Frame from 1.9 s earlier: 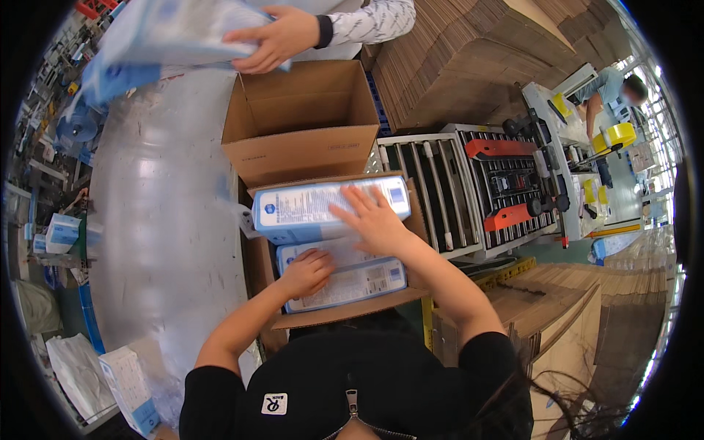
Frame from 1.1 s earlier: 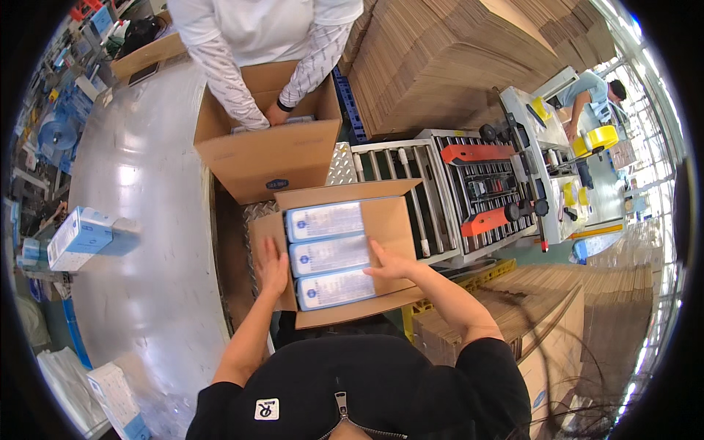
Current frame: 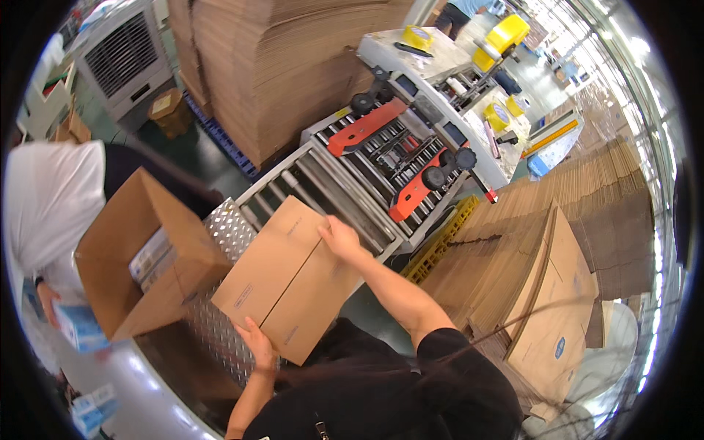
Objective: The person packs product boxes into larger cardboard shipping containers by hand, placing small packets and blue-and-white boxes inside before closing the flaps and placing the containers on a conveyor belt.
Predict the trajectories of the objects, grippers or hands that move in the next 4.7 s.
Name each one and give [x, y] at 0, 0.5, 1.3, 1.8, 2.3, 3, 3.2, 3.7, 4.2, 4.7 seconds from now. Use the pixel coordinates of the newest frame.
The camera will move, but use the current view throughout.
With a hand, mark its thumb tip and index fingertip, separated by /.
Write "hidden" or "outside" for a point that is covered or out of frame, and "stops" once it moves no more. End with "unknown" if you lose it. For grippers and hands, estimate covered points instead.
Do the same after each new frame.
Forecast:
brown cardboard shipping carton: [288, 280] [387, 153] [429, 179] [429, 179] hidden hidden hidden hidden hidden hidden
brown cardboard shipping carton: [559, 308] [559, 308] [556, 323] [476, 360] [293, 392] [214, 409] [214, 389] [248, 351] [232, 381] [268, 337]
left hand: [245, 317]/[235, 308] [318, 182]/[300, 178] [300, 348]/[299, 349] [355, 345]/[359, 337] [198, 417]/[186, 404] [210, 431]/[193, 411] outside [194, 378]/[207, 359] [308, 404]/[288, 376] [239, 384]/[213, 380]
right hand: [318, 230]/[326, 218] [372, 157]/[373, 143] [495, 358]/[505, 340] [329, 411]/[324, 404] [276, 358]/[252, 345] outside/[281, 421] [266, 403]/[256, 395] [301, 351]/[283, 318] [366, 263]/[347, 260] [332, 298]/[318, 276]

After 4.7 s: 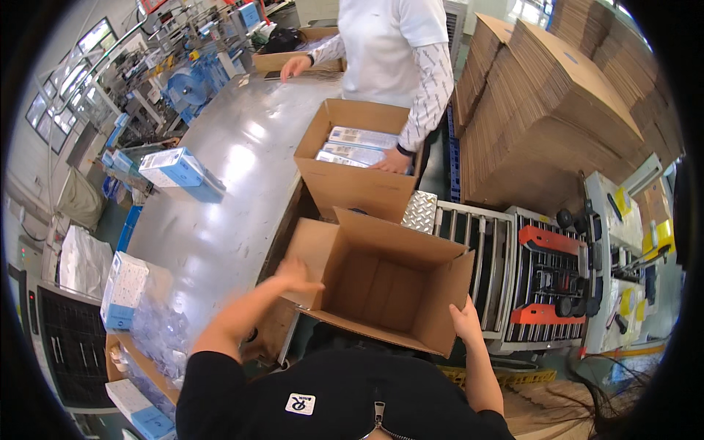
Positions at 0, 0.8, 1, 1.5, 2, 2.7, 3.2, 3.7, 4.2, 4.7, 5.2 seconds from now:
brown cardboard shipping carton: [380, 284] [359, 252] [346, 259] stops
blue-and-white product box: [173, 168] [158, 168] [178, 168] [229, 210] [228, 218] [322, 244] [349, 267] stops
blue-and-white product box: hidden [96, 148] [96, 148] [151, 165] [191, 180] [336, 299] [318, 284] [318, 284] [318, 284] hidden hidden
blue-and-white product box: hidden hidden hidden [106, 153] [106, 153] [106, 153] [176, 176] [195, 208] [191, 204] [218, 236] [454, 239]
blue-and-white product box: hidden hidden hidden hidden hidden hidden [120, 145] [120, 145] [149, 162] [194, 198] [331, 275]
left hand: [314, 286]/[299, 264] [192, 151]/[185, 150] [215, 182]/[216, 178] [195, 170]/[197, 169] [227, 203]/[230, 175] [324, 310]/[333, 298] [184, 164]/[163, 156] [207, 220]/[206, 196] [189, 190]/[187, 192] [219, 219]/[214, 181] [314, 295]/[343, 276]
right hand: [450, 304]/[456, 284] [405, 271]/[418, 243] [334, 238]/[326, 205] [264, 213]/[236, 209] [269, 238]/[248, 208] [358, 275]/[336, 233] [324, 280]/[317, 267] [268, 232]/[239, 214] [267, 235]/[240, 215] [259, 259]/[236, 235] [495, 282]/[485, 267]

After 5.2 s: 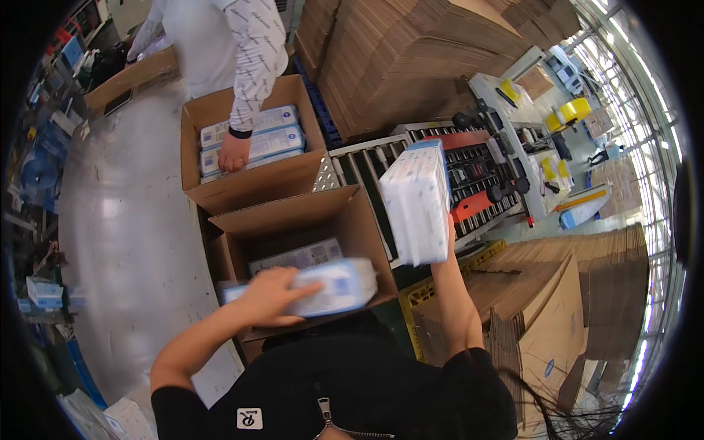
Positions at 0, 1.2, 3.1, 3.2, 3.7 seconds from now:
blue-and-white product box: [418, 201] [284, 247] [225, 263] stops
blue-and-white product box: [303, 291] [319, 296] stops
blue-and-white product box: [46, 293] [46, 293] [109, 258] [115, 257] [159, 290]
small clear plastic packet: hidden [151, 410] [268, 272] [262, 276] hidden
left hand: [291, 315]/[305, 281] [144, 415]/[153, 426] [152, 299]/[122, 273] [164, 309]/[133, 278] [80, 281]/[60, 256]
right hand: [442, 209]/[423, 199] [317, 246]/[310, 232] [258, 271]/[254, 268] [254, 272]/[248, 268] [193, 274]/[156, 286]

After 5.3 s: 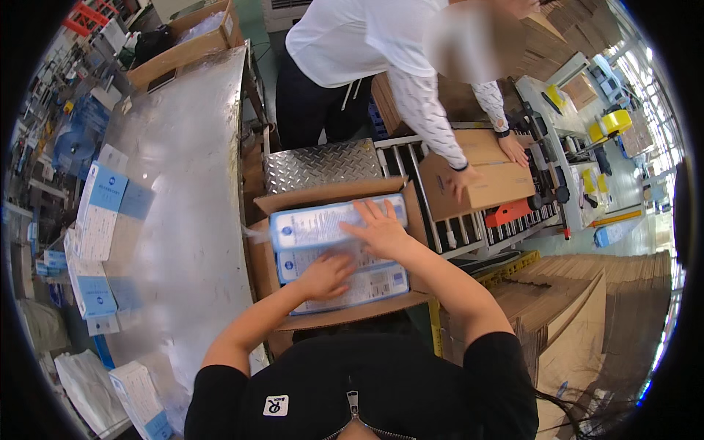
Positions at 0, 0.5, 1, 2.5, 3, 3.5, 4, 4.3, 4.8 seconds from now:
brown cardboard shipping carton: [339, 255] [375, 250] [390, 235] [535, 180] [535, 180] [535, 180] hidden hidden hidden
brown cardboard shipping carton: [572, 352] [572, 352] [572, 352] [572, 352] [572, 352] [563, 378] [503, 247] [437, 259] [402, 268]
blue-and-white product box: [338, 223] [359, 217] [359, 217] hidden hidden hidden hidden hidden hidden
blue-and-white product box: [336, 261] [362, 250] [362, 250] hidden hidden hidden hidden hidden hidden
left hand: [343, 285]/[350, 264] [308, 255]/[293, 247] [371, 213]/[372, 194] [447, 194]/[440, 194] [420, 301]/[419, 301] [442, 316]/[439, 320] [343, 213]/[356, 201] [293, 269]/[292, 250] [271, 293]/[253, 290]
right hand: [365, 249]/[343, 223] [406, 252]/[418, 220] [425, 246]/[446, 208] [491, 300]/[502, 291] [501, 343]/[516, 332] [506, 360]/[510, 354] [438, 312]/[457, 297] [412, 234]/[432, 195] [440, 274]/[445, 266]

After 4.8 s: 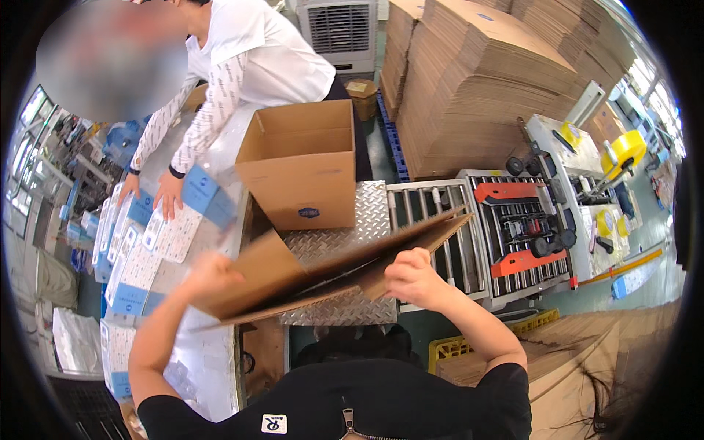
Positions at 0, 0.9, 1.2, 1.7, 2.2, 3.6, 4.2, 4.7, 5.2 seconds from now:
brown cardboard shipping carton: [330, 269] [311, 264] [385, 268] [330, 261] [343, 257] [311, 263] stops
blue-and-white product box: [136, 277] [136, 277] [136, 277] [136, 277] [136, 277] [190, 269] [242, 197] [397, 202] [338, 270]
blue-and-white product box: hidden hidden hidden hidden [109, 233] [133, 237] [163, 249] [321, 299] [302, 289]
left hand: [244, 281]/[232, 276] [244, 248]/[256, 241] [298, 280]/[306, 281] [400, 318]/[401, 294] [311, 289]/[310, 263] [157, 237]/[154, 233] [177, 270]/[164, 240] [306, 306]/[321, 285] [256, 280]/[260, 264]
right hand: [393, 297]/[396, 289] [329, 276]/[334, 247] [462, 252]/[462, 243] [416, 268]/[419, 241] [434, 268]/[433, 251] [224, 268]/[191, 258] [320, 237]/[316, 193] [417, 254]/[413, 232] [349, 287]/[336, 265]

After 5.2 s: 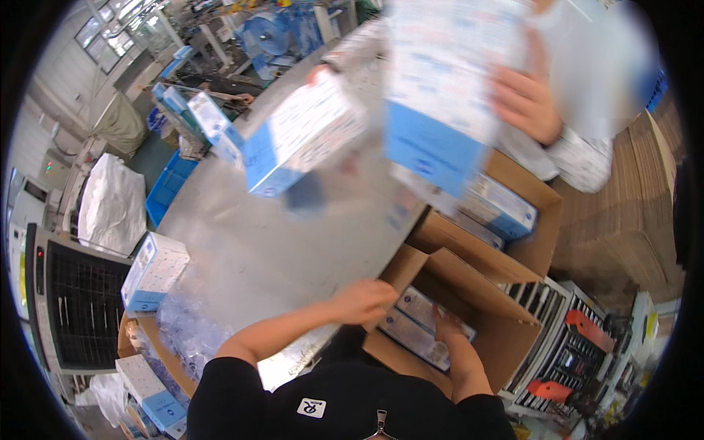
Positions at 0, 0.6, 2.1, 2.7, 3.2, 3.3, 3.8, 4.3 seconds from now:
blue-and-white product box: [217, 126] [247, 150] [340, 315] [536, 372] [443, 303] [442, 304] [454, 301] [424, 305]
blue-and-white product box: hidden [177, 112] [296, 243] [452, 367] [417, 359] [405, 358] stops
small clear plastic packet: hidden hidden hidden hidden hidden hidden [195, 281] [331, 307]
left hand: [377, 310]/[390, 296] [282, 179]/[279, 163] [284, 248]/[290, 207] [419, 357]/[456, 346] [419, 344]/[417, 334] [411, 344]/[415, 334] [195, 280]/[186, 275] [328, 294]/[329, 309]
right hand: [435, 335]/[436, 306] [401, 297]/[398, 275] [349, 313]/[319, 282] [536, 397]/[534, 373] [456, 326]/[451, 305] [440, 332]/[447, 306] [450, 313]/[453, 301] [357, 319]/[343, 309]

